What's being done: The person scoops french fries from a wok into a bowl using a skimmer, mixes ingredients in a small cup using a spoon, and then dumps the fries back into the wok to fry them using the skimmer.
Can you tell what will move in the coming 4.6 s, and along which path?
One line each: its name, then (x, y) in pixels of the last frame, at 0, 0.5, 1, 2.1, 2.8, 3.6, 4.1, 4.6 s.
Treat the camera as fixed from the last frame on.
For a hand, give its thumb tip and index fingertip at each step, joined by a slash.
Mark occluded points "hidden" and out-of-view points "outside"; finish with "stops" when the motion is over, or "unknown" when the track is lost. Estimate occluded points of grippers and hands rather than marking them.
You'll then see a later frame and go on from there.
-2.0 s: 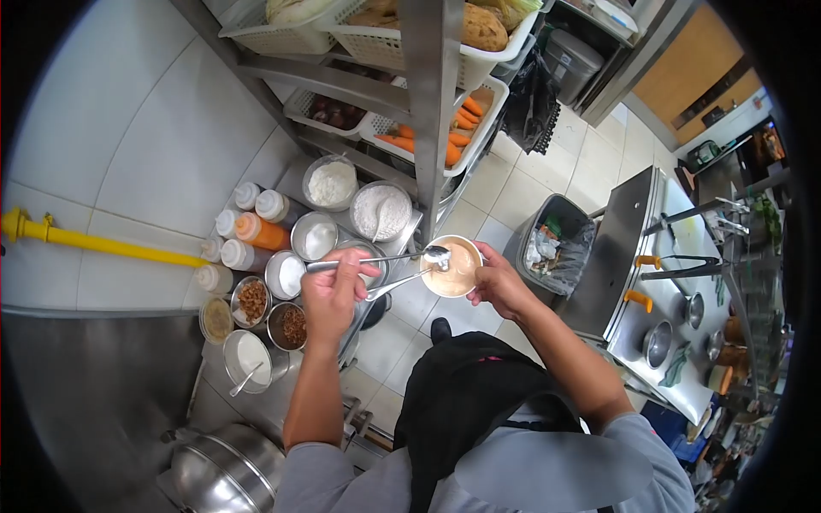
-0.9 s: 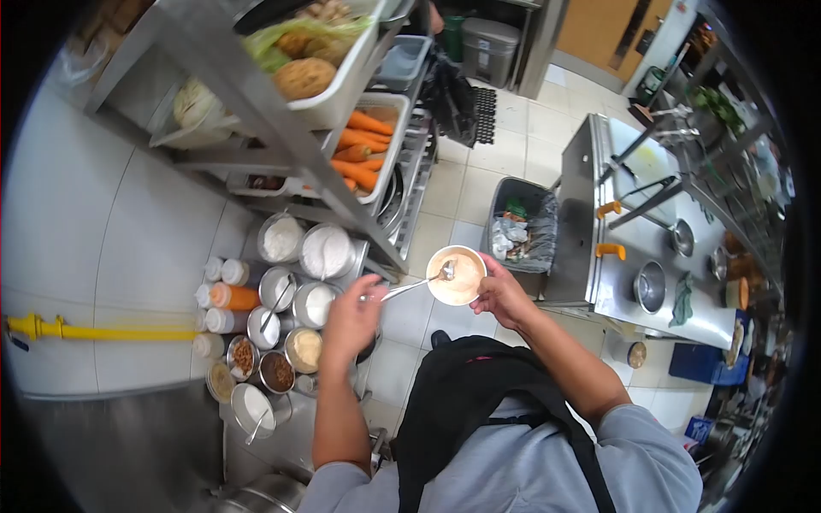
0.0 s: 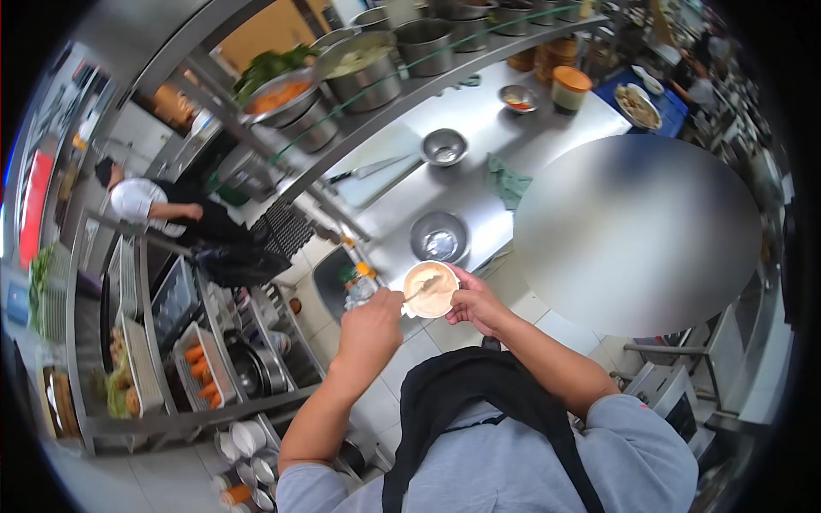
paper cup of sauce: (431, 290) (506, 239) (537, 201) (570, 151) (576, 144) (575, 141) stops
metal mixing spoon: (417, 294) (512, 232) (544, 188) (582, 125) (589, 125) (583, 126) (579, 123) (587, 124)
left hand: (384, 315)/(392, 305) (476, 237)/(486, 234) (522, 179)/(524, 180) (572, 127)/(572, 127) (581, 130)/(579, 130) (573, 132)/(571, 131) (574, 133)/(571, 133) (581, 133)/(578, 133)
right hand: (455, 297)/(445, 263) (525, 252)/(522, 225) (552, 216)/(552, 194) (579, 159)/(583, 144) (574, 156)/(584, 135) (569, 153)/(589, 135) (572, 151)/(583, 129) (565, 147)/(585, 133)

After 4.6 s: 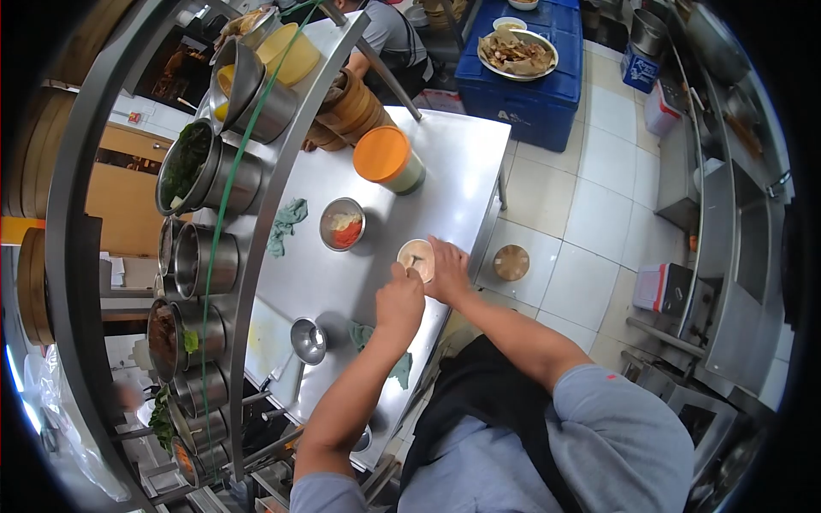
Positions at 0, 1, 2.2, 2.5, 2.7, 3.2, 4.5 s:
paper cup of sauce: (417, 260) (417, 262) (414, 263) (413, 262) (414, 263) (416, 254) (411, 213)
steel mixing bowl: (362, 437) (362, 437) hidden hidden hidden hidden (395, 412)
left hand: (411, 281)/(409, 280) (389, 286)/(395, 281) (395, 288)/(400, 279) (392, 280)/(397, 272) (392, 283)/(395, 277) (388, 268)/(389, 263) (370, 399)/(373, 392)
right hand: (415, 279)/(434, 235) (422, 282)/(431, 237) (416, 285)/(426, 237) (416, 286)/(425, 239) (416, 287)/(425, 239) (417, 278)/(426, 229) (443, 438)/(445, 427)

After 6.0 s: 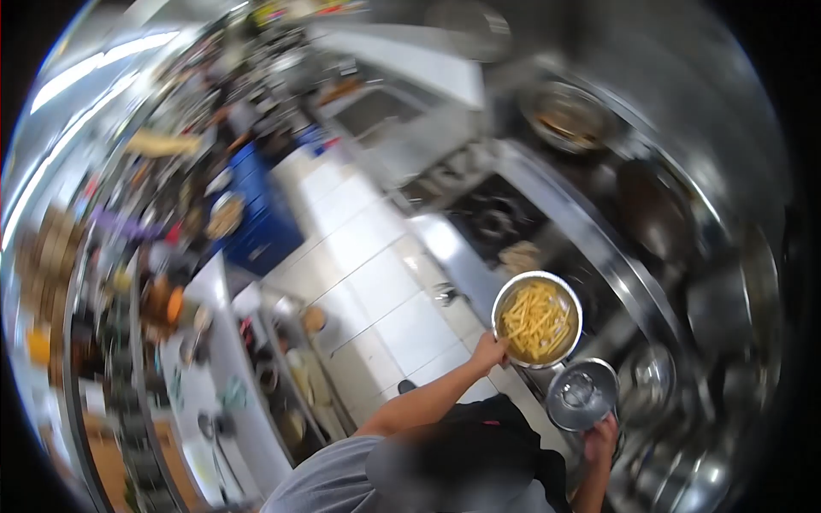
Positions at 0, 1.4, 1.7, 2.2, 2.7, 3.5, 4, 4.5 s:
steel mixing bowl: (582, 394) (221, 405) (205, 419) (210, 444) (217, 450) (220, 456) (231, 391) (208, 283)
round metal strainer: (538, 319) (190, 473) (182, 473) (162, 458) (159, 449) (156, 454) (198, 471) (206, 468)
steel drip bowl: (538, 326) (233, 466) stops
batch of french fries: (536, 321) (199, 473) (192, 474) (174, 461) (181, 449) (206, 456) (222, 394) (204, 286)
left hand: (506, 337)/(508, 339) (229, 492)/(228, 493) (220, 493)/(218, 494) (204, 484)/(190, 485) (203, 479)/(182, 470) (194, 486)/(173, 479) (230, 490)/(224, 498) (235, 488)/(236, 497)
right hand: (596, 418)/(595, 404) (224, 387)/(224, 384) (207, 404)/(207, 400) (208, 432)/(208, 428) (210, 433)/(213, 434) (218, 438)/(220, 440) (235, 377)/(236, 378) (214, 280)/(216, 277)

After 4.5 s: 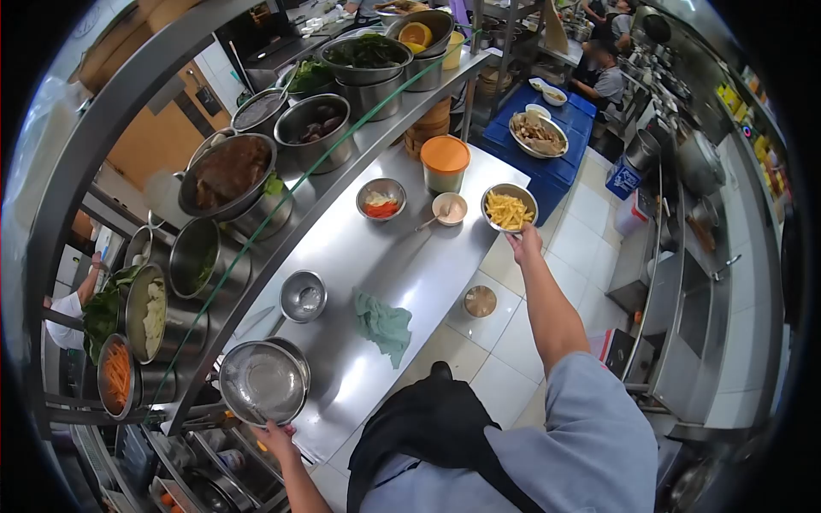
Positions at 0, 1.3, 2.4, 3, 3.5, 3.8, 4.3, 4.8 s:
steel mixing bowl: (509, 208) (484, 192) stops
round metal strainer: (263, 382) (256, 360) (274, 372) stops
batch of french fries: (508, 210) (482, 192) stops
single french fry: hidden hidden (504, 381) (705, 342) (725, 297) (716, 268) (713, 269) (710, 269)
left hand: (269, 416)/(253, 412) (239, 392)/(237, 387) (262, 412)/(242, 404) (613, 351)/(615, 343) (728, 287)/(730, 288) (716, 264)/(716, 264) (710, 254)/(709, 253) (718, 265)/(715, 265)
right hand: (522, 221)/(521, 217) (276, 378)/(282, 375) (505, 371)/(505, 371) (710, 342)/(708, 339) (724, 301)/(719, 299) (721, 276)/(718, 274) (714, 278)/(714, 276) (714, 285)/(713, 286)

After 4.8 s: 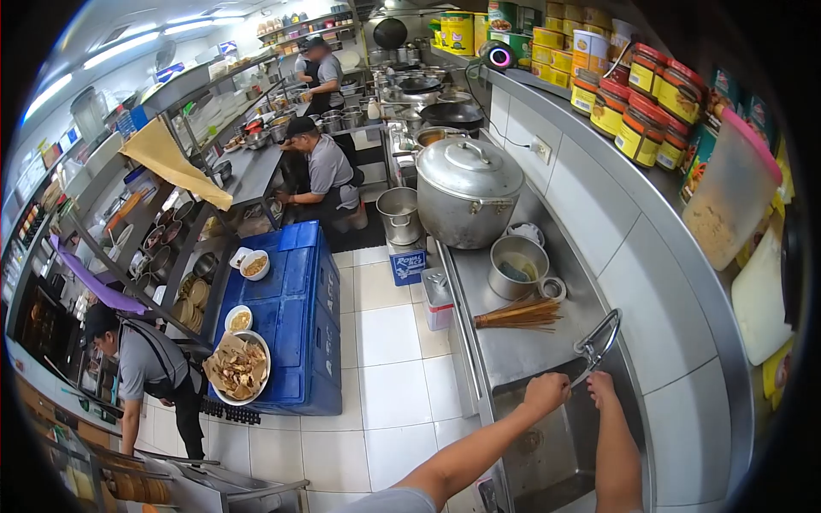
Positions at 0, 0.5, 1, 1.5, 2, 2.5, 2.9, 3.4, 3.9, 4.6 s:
single french fry: (548, 414) (550, 397) hidden hidden hidden outside hidden hidden hidden hidden
left hand: (567, 383)/(564, 383) (551, 391)/(547, 392) (574, 383)/(572, 381) (543, 467)/(536, 466) outside outside outside unknown
right hand: (587, 371)/(586, 370) (594, 354)/(584, 357) (594, 350)/(595, 353) (609, 391)/(604, 388) (581, 506)/(588, 493) outside outside outside outside outside

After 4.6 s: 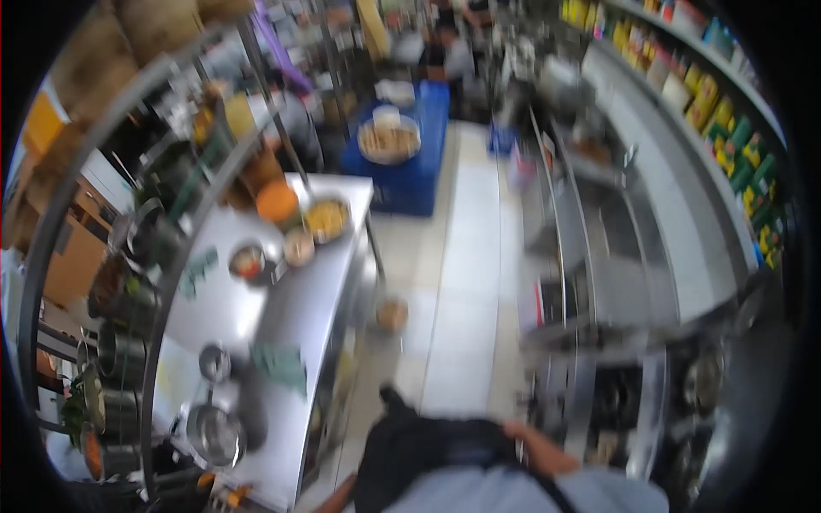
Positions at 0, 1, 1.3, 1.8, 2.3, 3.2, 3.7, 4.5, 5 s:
single french fry: hidden hidden (314, 221) (301, 214) (296, 242) (288, 210) (350, 55) (263, 142) (324, 299)
left hand: (366, 476)/(363, 477) (320, 311)/(317, 319) (316, 224)/(310, 226) (297, 217)/(295, 220) (297, 249)/(297, 253) (283, 222)/(285, 225) (335, 78)/(337, 74) (261, 144)/(257, 140) (323, 297)/(325, 299)
right hand: (500, 456)/(505, 453) (475, 341)/(477, 341) (493, 281)/(494, 283) (502, 311)/(502, 315) (479, 304)/(477, 308) (476, 308)/(473, 311) (466, 291)/(466, 292) (457, 285)/(457, 287) (473, 313)/(470, 315)

